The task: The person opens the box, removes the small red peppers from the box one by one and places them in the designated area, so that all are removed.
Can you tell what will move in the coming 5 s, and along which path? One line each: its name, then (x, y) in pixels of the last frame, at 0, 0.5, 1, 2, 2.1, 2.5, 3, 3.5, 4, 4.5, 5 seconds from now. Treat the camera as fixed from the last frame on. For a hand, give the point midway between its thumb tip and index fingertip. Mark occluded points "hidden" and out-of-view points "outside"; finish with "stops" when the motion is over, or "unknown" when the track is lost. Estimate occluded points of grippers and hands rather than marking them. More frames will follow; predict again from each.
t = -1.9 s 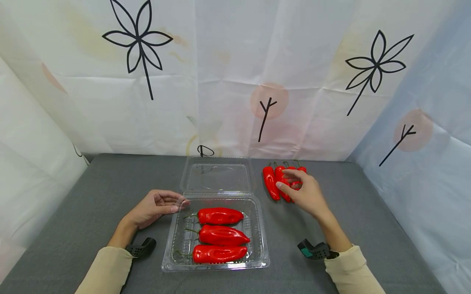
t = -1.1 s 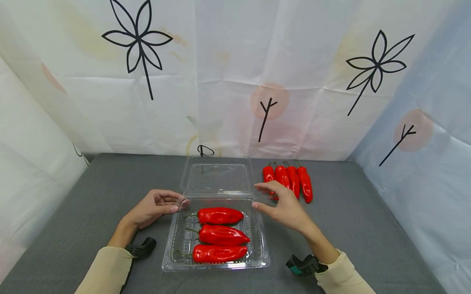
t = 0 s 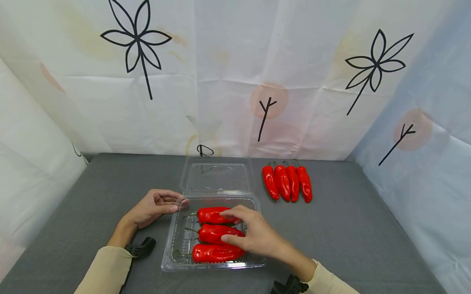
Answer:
small red pepper: (220, 234) (220, 234) (220, 234) (220, 235) (220, 235) (220, 235) (221, 231) (224, 223) (235, 209) (254, 191) (275, 179)
right hand: (220, 228) (215, 233) (215, 238) (218, 237) (218, 237) (219, 237) (219, 232) (223, 225) (234, 211) (255, 192) (277, 177)

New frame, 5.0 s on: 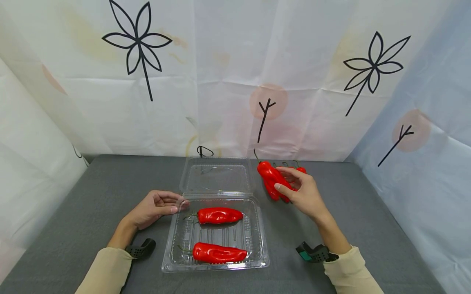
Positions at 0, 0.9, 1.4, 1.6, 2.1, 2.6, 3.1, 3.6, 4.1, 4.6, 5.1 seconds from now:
small red pepper: (274, 180) (299, 168) (313, 169) (317, 171) (319, 177) (317, 181) stops
right hand: (276, 178) (300, 169) (316, 168) (320, 169) (322, 177) (320, 181) (319, 182) (319, 182) (319, 182) (322, 179) (319, 174)

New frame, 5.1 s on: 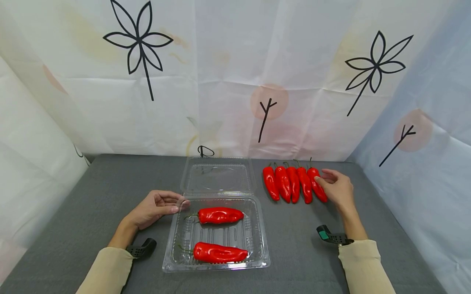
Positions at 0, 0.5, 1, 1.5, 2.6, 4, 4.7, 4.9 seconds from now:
right hand: (320, 174) (308, 172) (285, 178) (267, 188) (219, 237) (212, 256) (214, 253) (215, 248)

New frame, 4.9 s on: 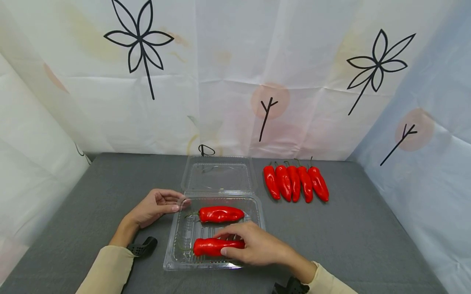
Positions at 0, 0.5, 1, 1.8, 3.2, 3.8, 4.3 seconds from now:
small red pepper: (219, 247) (223, 231) (234, 215) (237, 212) (248, 200) (270, 181) (287, 171)
right hand: (216, 247) (221, 233) (233, 218) (236, 214) (248, 202) (273, 182) (290, 173)

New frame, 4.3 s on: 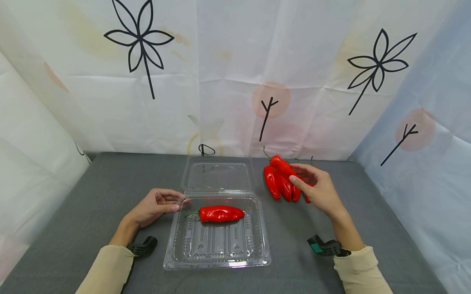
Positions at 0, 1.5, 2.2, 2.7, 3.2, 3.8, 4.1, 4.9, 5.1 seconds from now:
small red pepper: (287, 171) (320, 166) (333, 174) (331, 179) stops
right hand: (290, 173) (323, 166) (336, 173) (334, 179) (333, 180) (335, 179) (335, 179) (335, 172) (331, 171)

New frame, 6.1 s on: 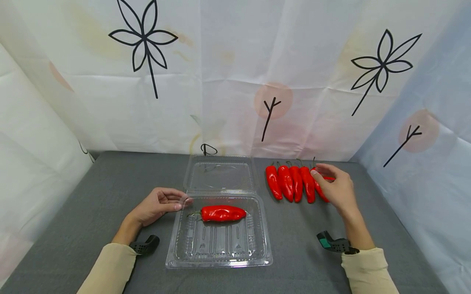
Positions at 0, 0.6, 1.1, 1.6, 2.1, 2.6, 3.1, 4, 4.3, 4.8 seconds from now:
right hand: (315, 168) (305, 170) (292, 175) (276, 183) (261, 192) (250, 199) (238, 207) (221, 212) (218, 215) (216, 220)

